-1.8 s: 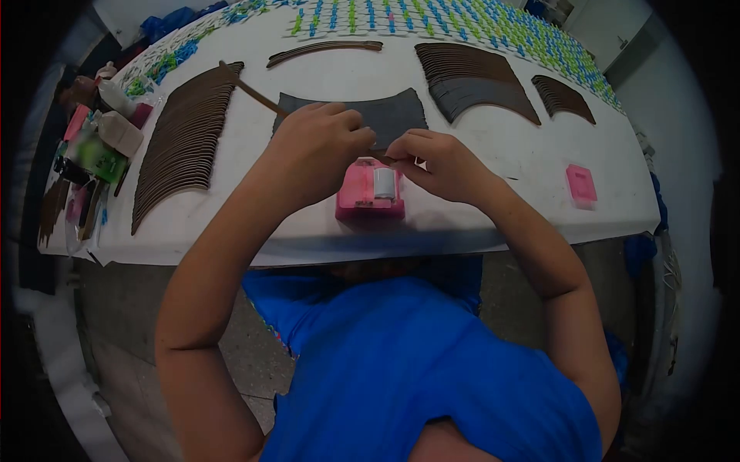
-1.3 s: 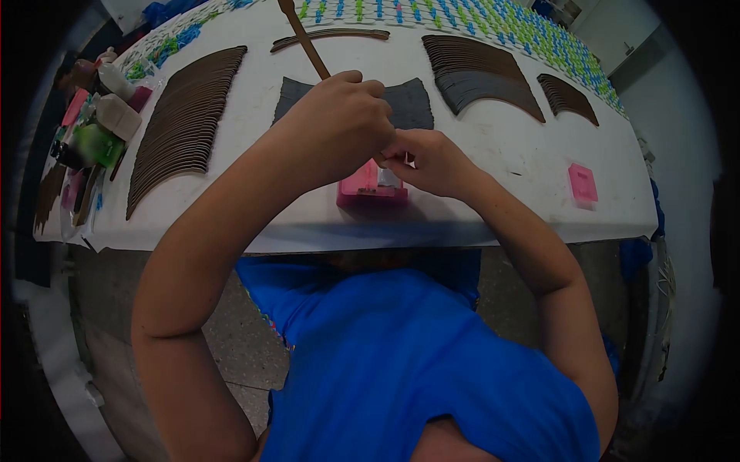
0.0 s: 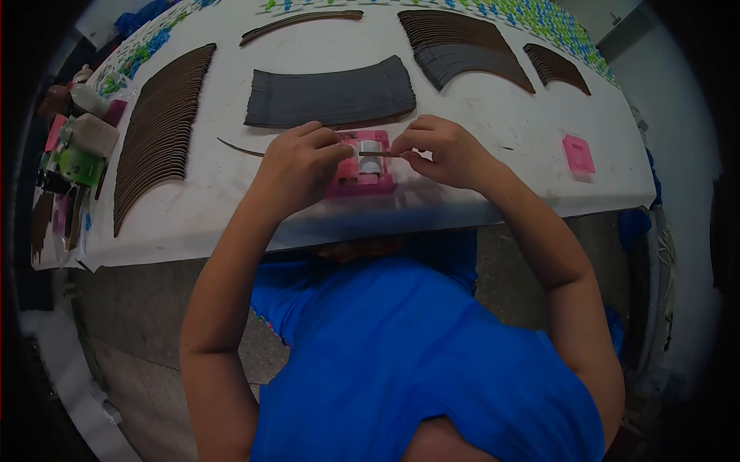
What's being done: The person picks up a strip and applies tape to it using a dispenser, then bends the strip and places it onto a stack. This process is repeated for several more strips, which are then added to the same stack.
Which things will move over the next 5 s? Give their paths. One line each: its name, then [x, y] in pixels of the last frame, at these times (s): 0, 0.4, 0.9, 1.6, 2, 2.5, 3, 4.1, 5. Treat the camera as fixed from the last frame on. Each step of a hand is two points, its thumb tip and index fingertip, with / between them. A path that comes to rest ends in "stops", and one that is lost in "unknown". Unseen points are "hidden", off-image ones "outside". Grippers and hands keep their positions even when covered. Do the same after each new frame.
curved brown strip: [330, 155] [396, 153] [451, 140] [436, 95] [397, 77] [371, 46] [311, 24] [299, 22] [296, 21]
left hand: [331, 164]/[347, 153] [336, 161]/[351, 153] [360, 156]/[374, 151] [336, 114]/[335, 99] [283, 129]/[285, 112] [243, 131]/[242, 110] [221, 68]/[213, 57] [245, 49]/[238, 42] [244, 48]/[228, 44]
right hand: [411, 155]/[398, 151] [507, 163]/[501, 158] [542, 143]/[538, 136] [551, 86]/[544, 82] [544, 102]/[524, 94] [482, 73]/[481, 57] [410, 30]/[412, 28] [357, 30]/[361, 27] [354, 28]/[359, 26]

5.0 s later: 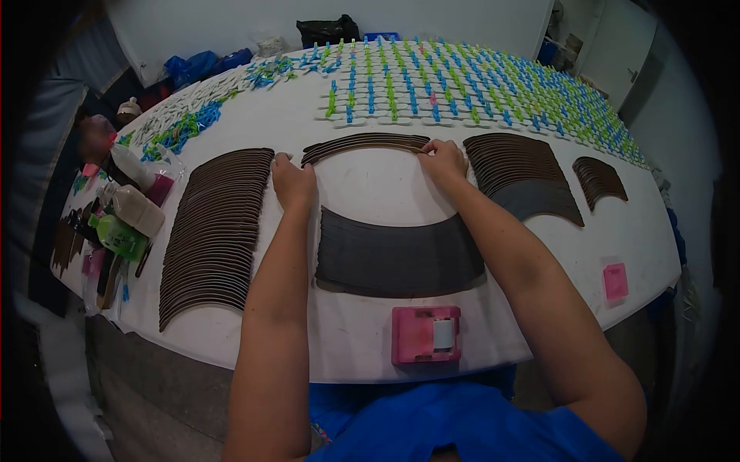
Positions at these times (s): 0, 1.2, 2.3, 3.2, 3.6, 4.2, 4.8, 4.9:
curved brown strip: hidden hidden [391, 295] [407, 294] [409, 298] [407, 302] [367, 302] [340, 280]
left hand: [306, 166]/[289, 158] [307, 165]/[289, 158] [304, 169]/[289, 158] [390, 291]/[386, 283] [407, 312]/[404, 304] [421, 317]/[421, 308] [415, 328]/[424, 322] [409, 333]/[423, 328]
right hand: [421, 157]/[425, 154] [420, 152]/[437, 145] [468, 293]/[472, 286] [479, 285]/[482, 284] [479, 284]/[482, 284] [476, 282]/[479, 282] [461, 328]/[463, 320] [456, 334]/[456, 326]

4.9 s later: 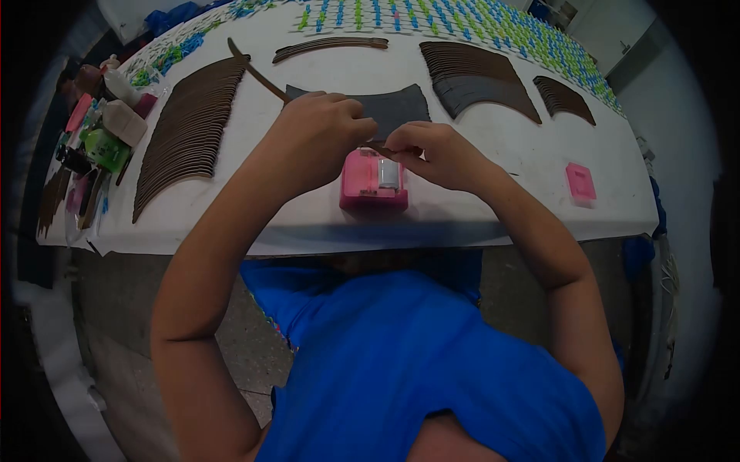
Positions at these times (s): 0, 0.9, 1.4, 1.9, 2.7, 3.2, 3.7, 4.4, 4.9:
curved brown strip: [289, 100] [305, 96] [343, 166] [361, 167] [470, 152] [471, 121] [413, 81] [341, 41] [328, 48]
left hand: [345, 137]/[358, 133] [344, 141]/[359, 143] [354, 172]/[368, 167] [356, 175]/[371, 168] [388, 170]/[400, 166] [399, 142]/[402, 135] [308, 119]/[313, 106] [261, 74]/[260, 63] [278, 72]/[272, 62]
right hand: [397, 159]/[396, 150] [389, 165]/[383, 156] [417, 172]/[408, 169] [440, 176]/[430, 172] [553, 150]/[551, 146] [565, 101]/[560, 95] [525, 118]/[509, 105] [409, 50]/[411, 50] [382, 58]/[386, 56]

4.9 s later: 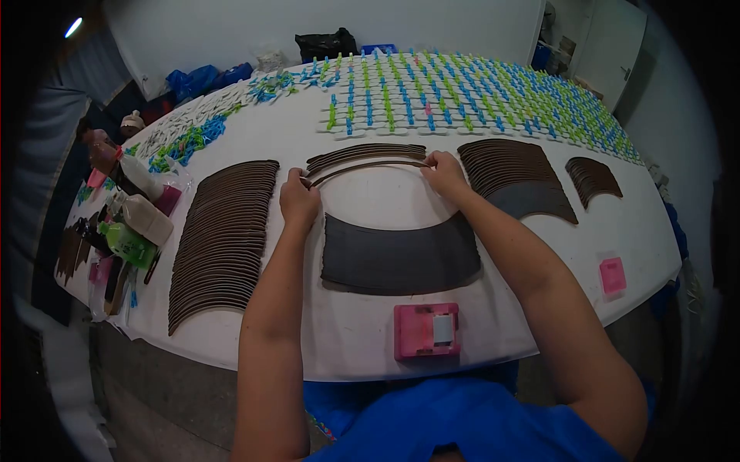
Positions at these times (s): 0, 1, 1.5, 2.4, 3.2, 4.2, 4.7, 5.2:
curved brown strip: hidden hidden hidden hidden [395, 294] [402, 292] [408, 298] [373, 299]
left hand: [312, 188]/[304, 175] [308, 181]/[294, 172] [308, 180]/[293, 172] [308, 181]/[296, 172] [340, 211]/[323, 212] [360, 350]/[362, 360] [404, 320]/[402, 319] [419, 315]/[422, 308]
right hand: [421, 169]/[425, 166] [420, 168]/[424, 164] [420, 168]/[423, 164] [425, 164]/[436, 154] [473, 287]/[478, 280] [473, 283]/[477, 278] [474, 278]/[479, 276] [466, 312]/[471, 304]

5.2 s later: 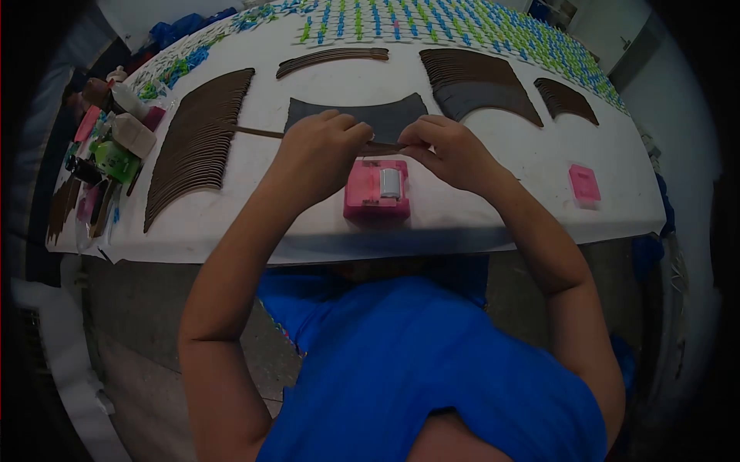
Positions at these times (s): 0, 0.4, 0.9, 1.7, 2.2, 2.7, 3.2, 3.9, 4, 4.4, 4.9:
curved brown strip: [318, 141] [305, 105] [306, 106] [350, 179] [415, 180] [464, 164] [474, 123] [364, 140] [356, 141] [403, 155] [434, 165]
left hand: [357, 146]/[359, 140] [343, 150]/[361, 149] [341, 153]/[356, 154] [357, 184]/[369, 178] [363, 185]/[374, 178] [384, 180]/[394, 175] [404, 178]/[407, 163] [272, 188]/[273, 171] [264, 188]/[266, 169] [285, 174]/[288, 156] [350, 159]/[348, 143]
right hand: [407, 152]/[410, 143] [394, 174]/[389, 166] [386, 179]/[380, 166] [420, 181]/[408, 177] [507, 190]/[501, 183] [550, 160]/[543, 154] [566, 87]/[558, 75] [525, 139]/[506, 142] [522, 135]/[502, 139] [521, 147]/[513, 155] [530, 179]/[523, 173]

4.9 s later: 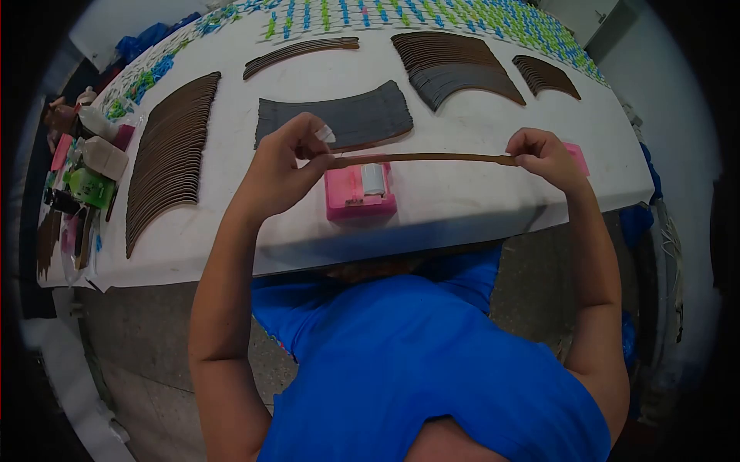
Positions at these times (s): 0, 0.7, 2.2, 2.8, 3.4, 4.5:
curved brown strip: [419, 157] [427, 166] [364, 47] [296, 61] [298, 55] [299, 55]
left hand: [328, 159]/[324, 142] [350, 172]/[356, 164] [267, 113]/[268, 100] [248, 86]/[238, 80] [246, 84]/[238, 79] [246, 83]/[232, 81]
right hand: [520, 163]/[513, 157] [516, 171]/[509, 167] [458, 69]/[456, 58] [356, 49]/[360, 49] [355, 58]/[358, 56] [355, 57]/[363, 54]

